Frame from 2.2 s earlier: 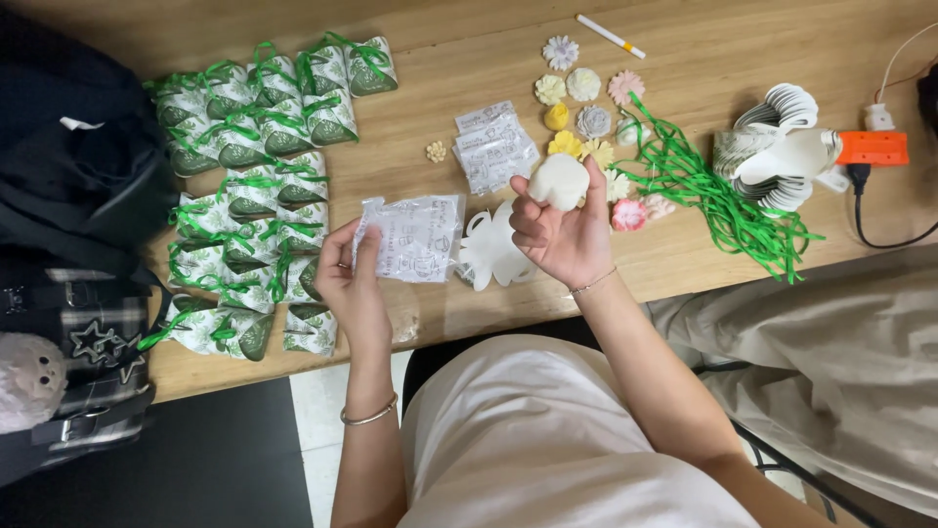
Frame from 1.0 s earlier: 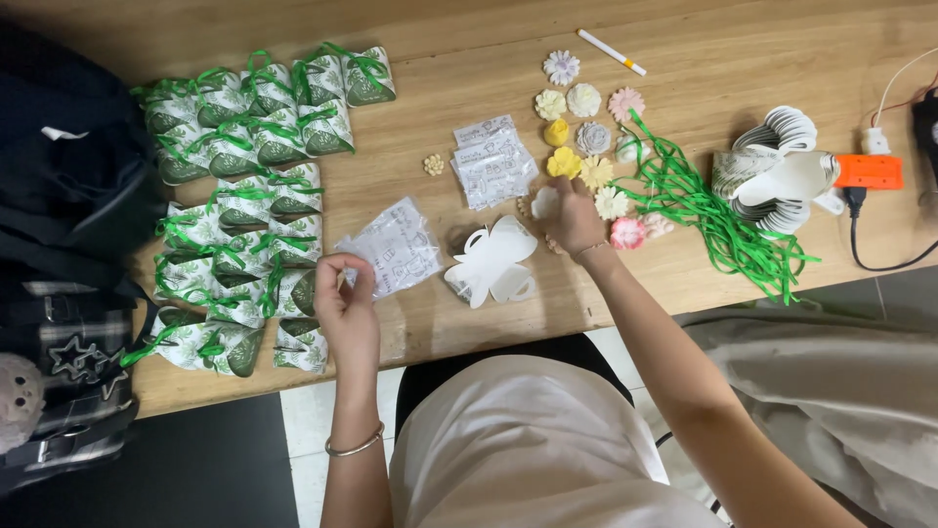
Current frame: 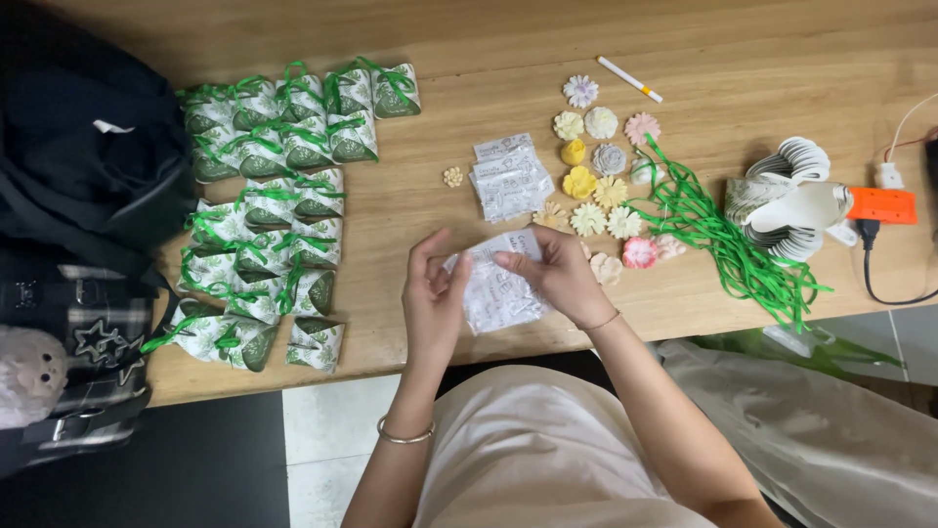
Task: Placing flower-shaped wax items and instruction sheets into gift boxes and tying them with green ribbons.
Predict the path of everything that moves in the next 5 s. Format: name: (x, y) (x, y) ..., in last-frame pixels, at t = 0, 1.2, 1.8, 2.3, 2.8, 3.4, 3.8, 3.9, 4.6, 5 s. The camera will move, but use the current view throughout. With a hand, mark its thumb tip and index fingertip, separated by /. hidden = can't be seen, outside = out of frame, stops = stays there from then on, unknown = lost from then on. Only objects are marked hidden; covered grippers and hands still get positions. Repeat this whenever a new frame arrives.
instruction sheet in clear bag: (501, 280) (518, 243) (507, 181) stops
green and white paper gift box: (511, 277) (511, 277) (493, 280) (642, 193) (839, 189) (785, 181) (773, 202) stops
green and white paper gift box: (394, 91) (394, 91) (394, 91) (394, 91) (394, 91) (394, 91) (394, 91) (394, 91) (440, 220) (463, 279)
green ribbon: (393, 78) (393, 78) (393, 78) (393, 78) (393, 78) (393, 78) (393, 78) (393, 78) (440, 205) (465, 278)
left hand: (470, 264)/(451, 239) (478, 280)/(464, 265) (467, 311)/(460, 291) (530, 285)/(519, 236) (530, 282)/(531, 270) (491, 285)/(491, 272) (375, 153)/(359, 120) (369, 126)/(351, 85) (428, 205)/(425, 198) (454, 292)/(449, 278)
right hand: (501, 260)/(503, 256) (547, 222)/(548, 228) (492, 265)/(501, 221) (638, 269)/(633, 242) (808, 227)/(801, 215) (769, 217)/(770, 197) (559, 269)/(551, 261) (525, 278)/(517, 269) (485, 266)/(488, 247) (480, 286)/(491, 280)

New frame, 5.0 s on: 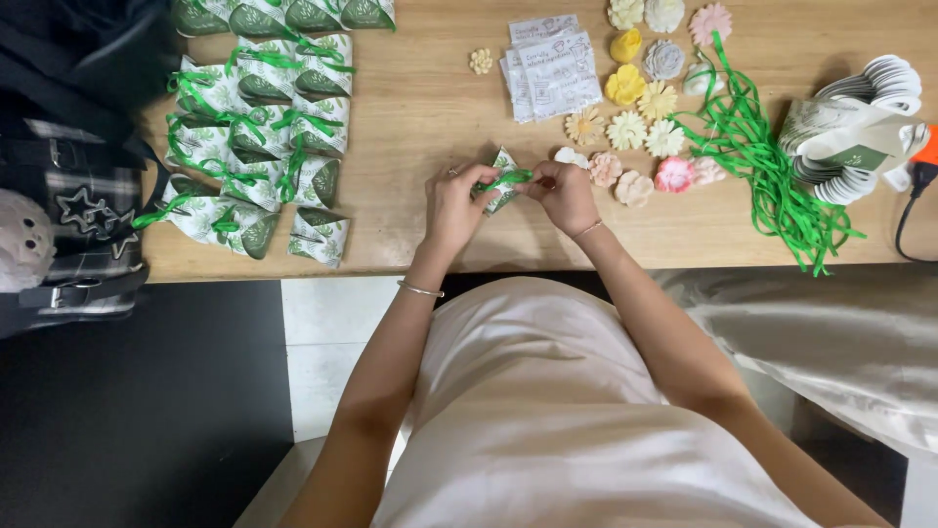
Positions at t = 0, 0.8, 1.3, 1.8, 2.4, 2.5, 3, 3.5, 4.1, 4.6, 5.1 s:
green ribbon: (506, 179) (502, 152) (504, 155) (506, 157) (504, 150) (503, 151) (508, 145) (509, 144) (508, 157) (510, 157) (512, 164)
right hand: (521, 190)/(533, 184) (509, 183)/(512, 177) (509, 186)/(515, 182) (511, 189)/(515, 182) (510, 188)/(515, 180) (511, 188)/(515, 181) (509, 188)/(514, 180) (514, 184)/(518, 180) (515, 186)/(522, 184) (520, 184)/(529, 184) (532, 177)/(534, 167)

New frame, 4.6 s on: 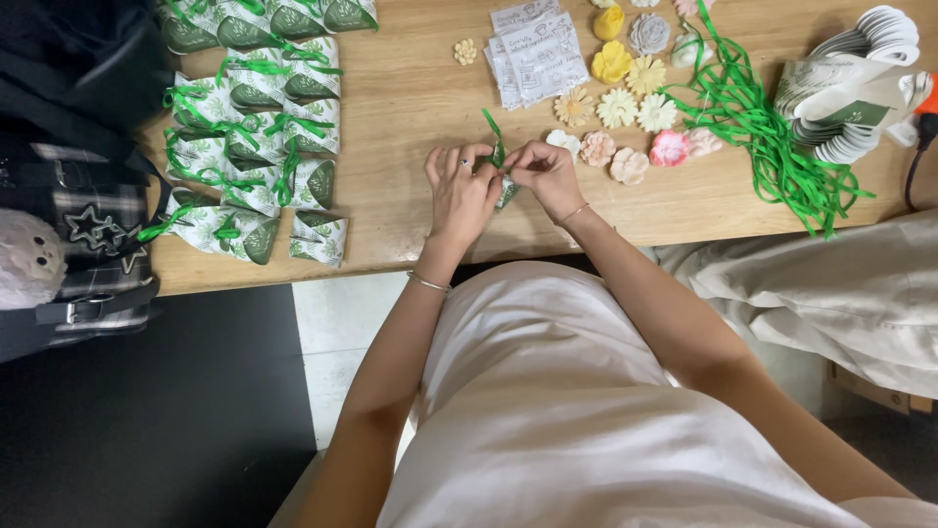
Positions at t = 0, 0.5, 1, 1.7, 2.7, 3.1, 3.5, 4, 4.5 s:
green and white paper gift box: (503, 183) (505, 176) (503, 173) (580, 187) (541, 171) (532, 175) (530, 170) (517, 178) (541, 168)
green ribbon: (497, 148) (499, 154) (554, 180) (773, 167) (797, 144) hidden hidden hidden hidden
left hand: (498, 179)/(492, 174) (492, 171)/(485, 169) (510, 166)/(495, 136) (708, 132)/(694, 129) (523, 183)/(510, 167) (526, 178)/(517, 180) (528, 175)/(514, 163) (497, 200)/(504, 164) (524, 191)/(512, 157)
right hand: (510, 174)/(518, 174) (520, 165)/(521, 155) (583, 144)/(578, 136) (843, 199)/(841, 199) (545, 160)/(541, 149) (535, 160)/(542, 163) (535, 178)/(535, 171) (514, 176)/(524, 152) (569, 155)/(566, 136)

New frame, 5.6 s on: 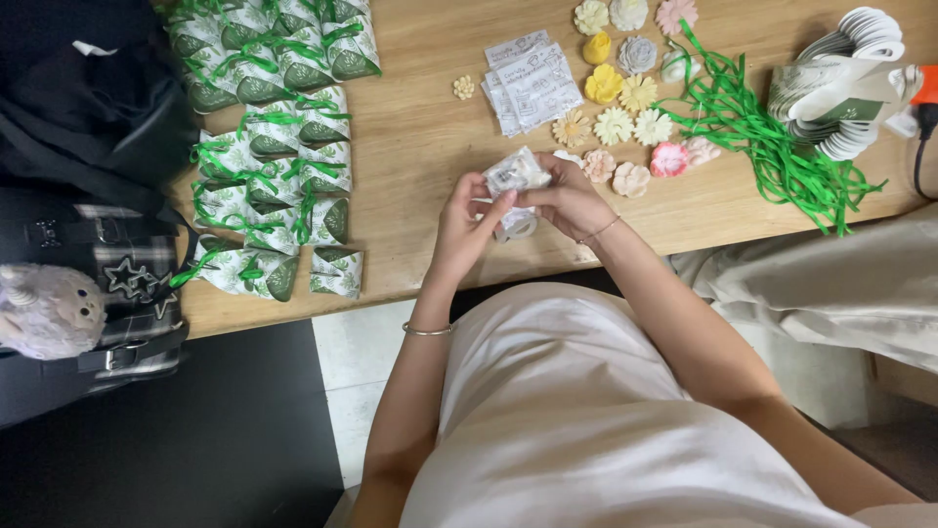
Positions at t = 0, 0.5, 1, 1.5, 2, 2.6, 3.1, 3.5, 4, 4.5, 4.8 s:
instruction sheet in clear bag: (516, 176) (532, 175) (547, 172) (611, 168) (577, 165) (585, 175) (664, 173) (663, 146) (539, 175) (489, 217) (490, 217)
star-shaped wax piece: hidden (535, 181) (547, 166) (615, 168) (582, 170) (591, 183) (665, 180) (671, 166) (651, 175) (657, 125) (641, 129)
left hand: (510, 196)/(497, 177) (508, 167)/(510, 174) (552, 168)/(539, 128) (612, 160)/(598, 118) (580, 156)/(557, 119) (582, 163)/(555, 122) (680, 170)/(672, 117) (566, 152)/(558, 124) (528, 164)/(498, 124) (476, 207)/(449, 161) (478, 207)/(451, 163)
right hand: (520, 197)/(514, 162) (558, 159)/(543, 144) (589, 164)/(556, 167) (650, 167)/(663, 153) (626, 194)/(621, 188) (631, 204)/(615, 184) (664, 198)/(646, 173) (686, 195)/(686, 156) (683, 170)/(672, 166) (707, 136)/(638, 92) (717, 122)/(632, 90)

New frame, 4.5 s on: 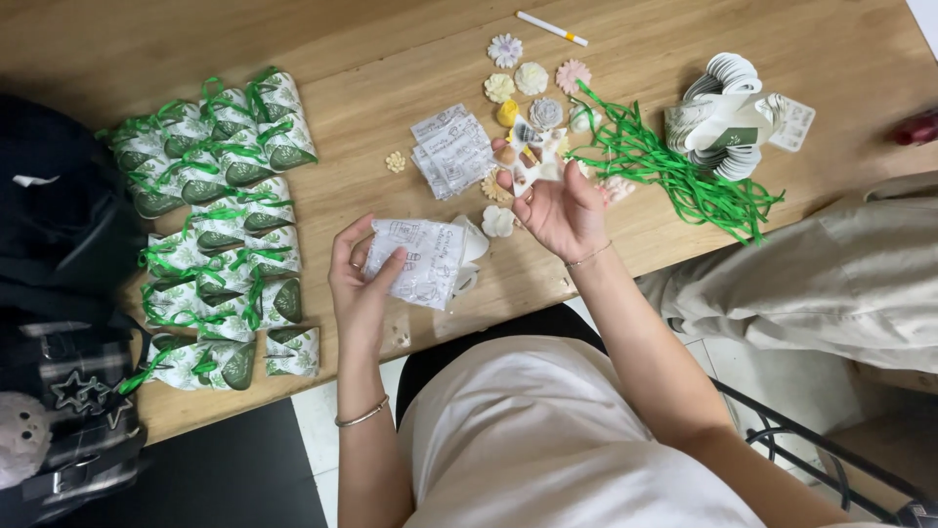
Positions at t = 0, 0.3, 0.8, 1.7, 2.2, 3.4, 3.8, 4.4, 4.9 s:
instruction sheet in clear bag: (416, 261) (419, 262) (419, 269) (423, 272) (425, 269) (445, 211) (470, 204) (489, 254) (469, 240)
star-shaped wax piece: (535, 157) (526, 163) (535, 160) (537, 172) (561, 188) (460, 87) stops
left hand: (404, 255)/(373, 218) (407, 254)/(376, 220) (408, 261)/(379, 230) (409, 259)/(384, 231) (411, 252)/(388, 226) (423, 216)/(404, 217) (430, 225)/(423, 211) (472, 231)/(461, 216) (415, 208)/(415, 218)
right hand: (577, 159)/(519, 133) (587, 146)/(513, 132) (573, 147)/(508, 157) (602, 132)/(523, 136) (566, 141)/(536, 167) (471, 171)/(467, 159) (485, 189)/(482, 179) (500, 220)/(499, 166) (469, 184)/(463, 174)

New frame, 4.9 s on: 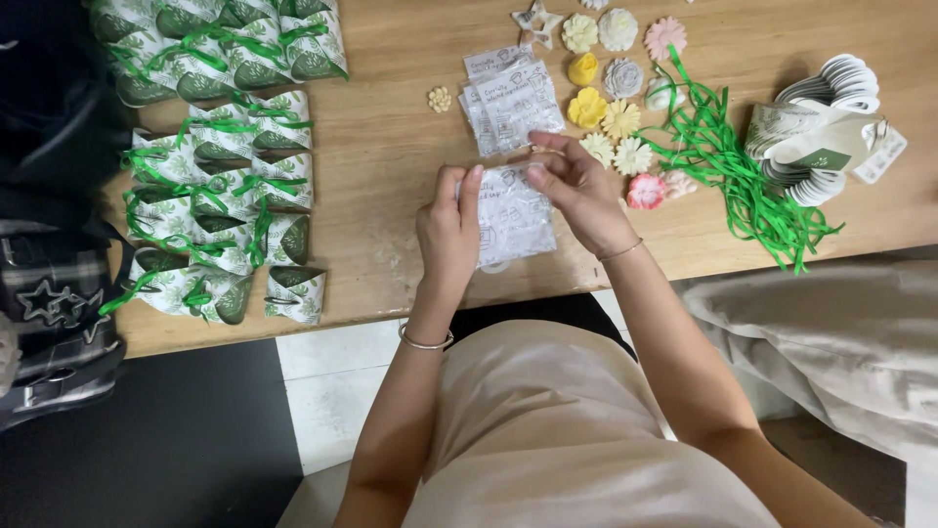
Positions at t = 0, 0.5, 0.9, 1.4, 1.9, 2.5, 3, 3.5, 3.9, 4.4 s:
green and white paper gift box: (813, 141) (813, 141) (813, 141) (516, 182) (812, 133) (812, 133) hidden hidden hidden hidden
green and white paper gift box: (495, 265) (495, 265) (476, 219) (590, 173) (885, 126) (862, 112) (828, 130) (767, 125) stops
instruction sheet in clear bag: (513, 213) (527, 114) stops
green and white paper gift box: (314, 47) (314, 47) (314, 47) (314, 47) (314, 47) (314, 47) (314, 47) (314, 47) (317, 33) (445, 151)
left hand: (475, 172)/(470, 181) (427, 172)/(424, 177) (457, 251)/(430, 207) (516, 222)/(496, 172) (564, 235)/(558, 213) (554, 235)/(542, 217) (535, 239)/(518, 218) (350, 181)/(322, 144) (281, 30)/outside (431, 157)/(424, 150)
right hand: (541, 160)/(536, 145) (545, 65)/(554, 79) (517, 136)/(527, 107) (583, 237)/(574, 212) (829, 162)/(833, 144) (801, 153)/(803, 146) (766, 168)/(774, 163) (571, 215)/(568, 205) (452, 221)/(448, 210) (464, 194)/(475, 165)

